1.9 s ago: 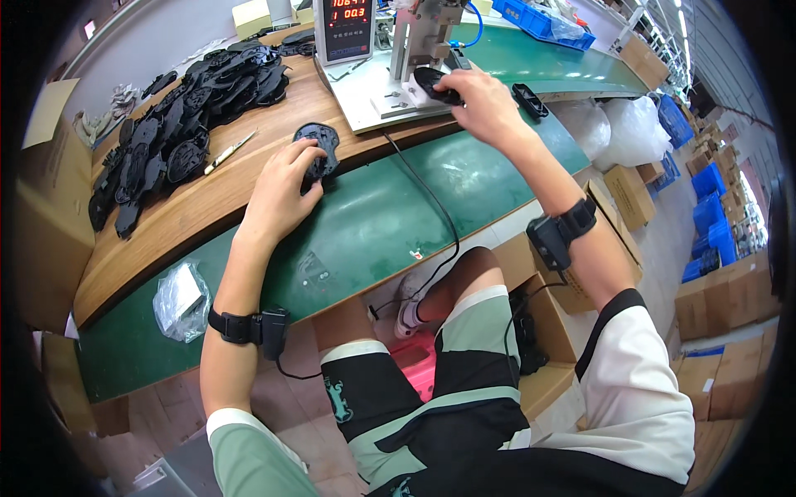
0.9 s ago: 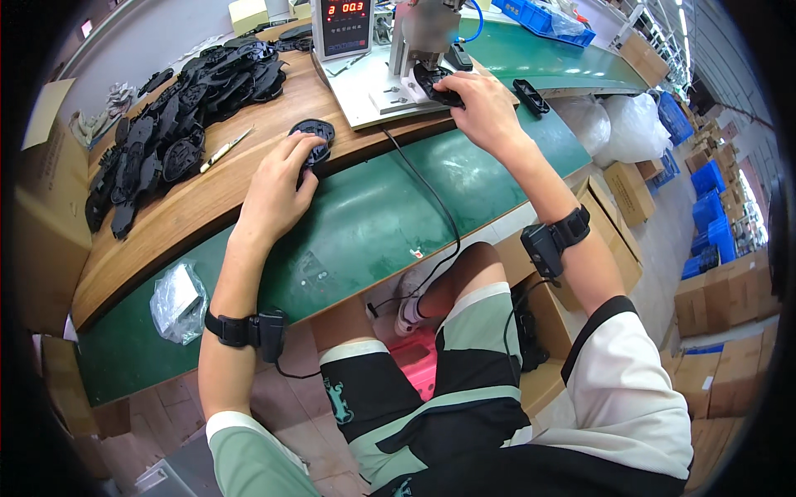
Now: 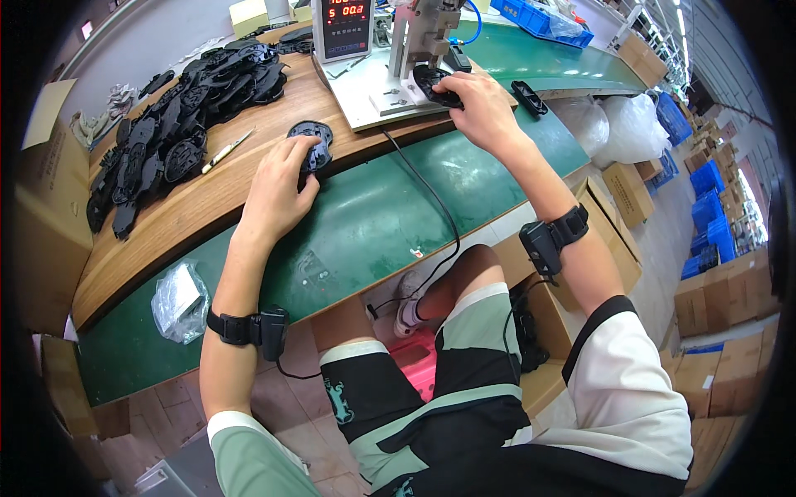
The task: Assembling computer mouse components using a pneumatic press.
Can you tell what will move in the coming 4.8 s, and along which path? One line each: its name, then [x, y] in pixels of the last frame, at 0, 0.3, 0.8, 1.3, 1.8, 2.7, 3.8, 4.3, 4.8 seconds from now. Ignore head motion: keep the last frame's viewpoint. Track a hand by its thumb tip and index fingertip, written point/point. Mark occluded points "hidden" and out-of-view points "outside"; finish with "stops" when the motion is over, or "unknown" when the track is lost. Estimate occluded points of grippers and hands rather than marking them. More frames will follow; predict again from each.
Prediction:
black plastic mouse base: [437, 84] [440, 85] [455, 168] stops
black plastic mouse base: [311, 147] [315, 148] [318, 149] [326, 150] [435, 87] [439, 86] [437, 86] [436, 86] [468, 91]
black plastic mouse base: [184, 157] [184, 157] [184, 157] [186, 137] [283, 134] [312, 149] [311, 133] [309, 136] [320, 148]
left hand: [306, 176]/[316, 140] [313, 179]/[320, 144] [279, 141]/[265, 115] [197, 146]/[185, 130] [275, 160]/[280, 130] [307, 177]/[316, 140] [300, 161]/[305, 128] [301, 158]/[305, 125] [308, 171]/[309, 140]
right hand: [458, 105]/[442, 88] [459, 101]/[445, 86] [463, 197]/[457, 166] [351, 171]/[333, 150] [455, 106]/[441, 88] [460, 108]/[446, 91] [460, 106]/[444, 92] [460, 104]/[442, 92] [482, 106]/[473, 94]

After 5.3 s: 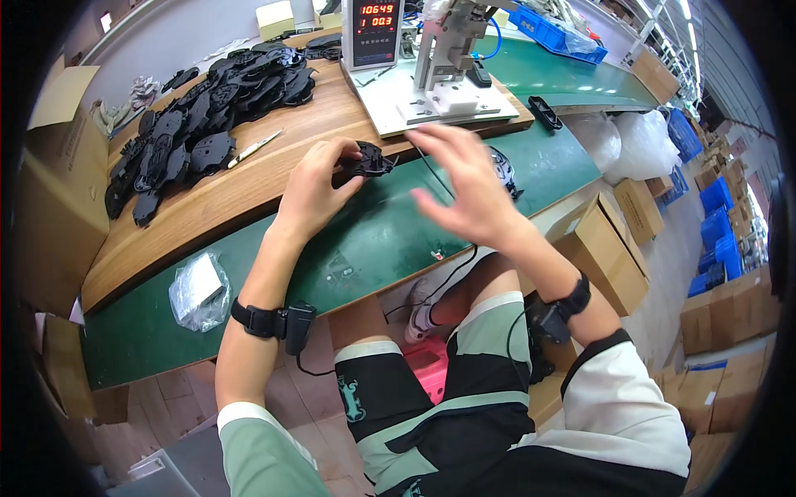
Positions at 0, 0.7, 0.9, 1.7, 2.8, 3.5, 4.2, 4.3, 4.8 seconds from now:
black plastic mouse base: [366, 160] [470, 101] [467, 98] [469, 101] [466, 99] [465, 99] [501, 65] [492, 63] [479, 42]
black plastic mouse base: [211, 152] [211, 152] [211, 152] [211, 152] [240, 147] [344, 152] [354, 152] stops
left hand: [358, 180]/[356, 151] [346, 177]/[364, 160] [350, 179]/[366, 167] [299, 146]/[301, 123] [249, 155]/[234, 125] [357, 174]/[334, 153] [354, 177]/[345, 157] [352, 178]/[345, 159] [349, 183]/[344, 162]
right hand: [426, 189]/[421, 139] [483, 122]/[474, 101] [480, 117]/[470, 96] [483, 121]/[471, 102] [479, 121]/[466, 104] [479, 117]/[467, 103] [509, 43]/[513, 46] [490, 40]/[500, 42] [460, 48]/[474, 37]

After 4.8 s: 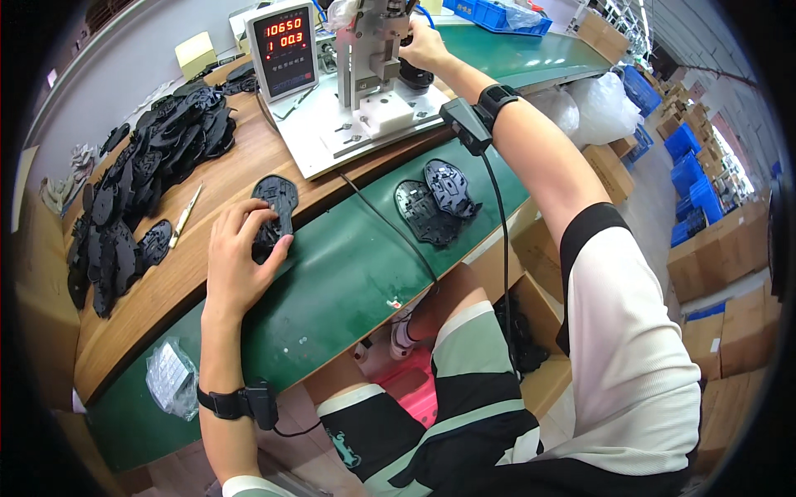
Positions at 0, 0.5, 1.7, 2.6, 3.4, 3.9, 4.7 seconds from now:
black plastic mouse base: [405, 37] [412, 59] [407, 60] [408, 59] [407, 57] [500, 119] hidden
right hand: [385, 48]/[400, 32] [390, 68]/[427, 42] [392, 72]/[423, 45] [392, 72]/[422, 45] [393, 70]/[423, 45] [487, 138]/[502, 114] [469, 171]/[453, 161]

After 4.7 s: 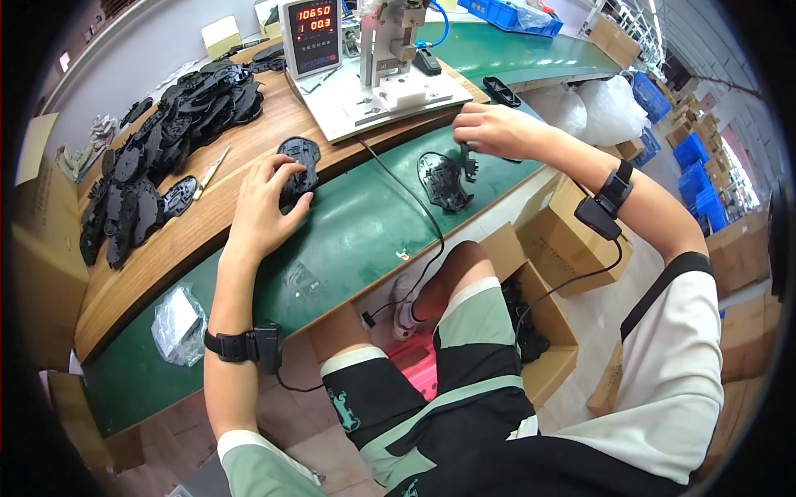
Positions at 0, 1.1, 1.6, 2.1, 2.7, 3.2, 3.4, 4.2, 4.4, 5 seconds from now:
black plastic mouse base: [443, 181] [443, 181] [443, 181] [443, 181] [443, 181] [433, 178] [429, 200] [432, 164] [452, 81] [437, 50]
black plastic mouse base: [468, 159] [430, 50] [428, 51] [430, 49] [484, 111] [477, 156] stops
right hand: [477, 148]/[462, 138] [414, 59]/[445, 41] [412, 61]/[446, 42] [412, 59]/[446, 41] [472, 128]/[486, 110] [469, 206]/[449, 194] [478, 196]/[458, 181] [435, 183]/[434, 143] [448, 103]/[457, 64] [414, 59]/[442, 33]

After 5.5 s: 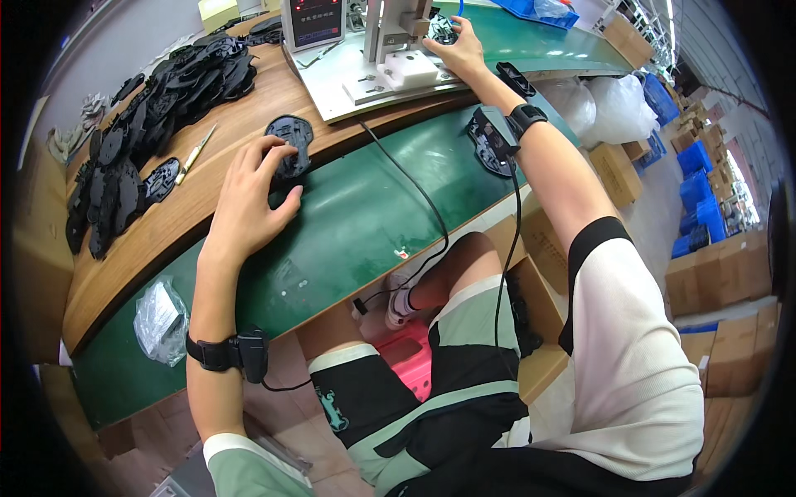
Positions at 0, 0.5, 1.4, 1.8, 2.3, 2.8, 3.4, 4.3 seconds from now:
black plastic mouse base: [443, 30] [441, 29] [487, 137] [493, 171] [506, 171] hidden hidden hidden
black plastic mouse base: [489, 149] [489, 149] [500, 165] [509, 208] [530, 207] hidden hidden hidden
black plastic mouse base: hidden hidden [526, 142] [527, 177] [542, 183] hidden hidden hidden
right hand: [423, 40]/[455, 16] [423, 40]/[452, 16] [478, 186]/[478, 133] [505, 209]/[489, 175] [523, 200]/[507, 168] [535, 305]/[542, 296] [514, 287]/[515, 277] unknown

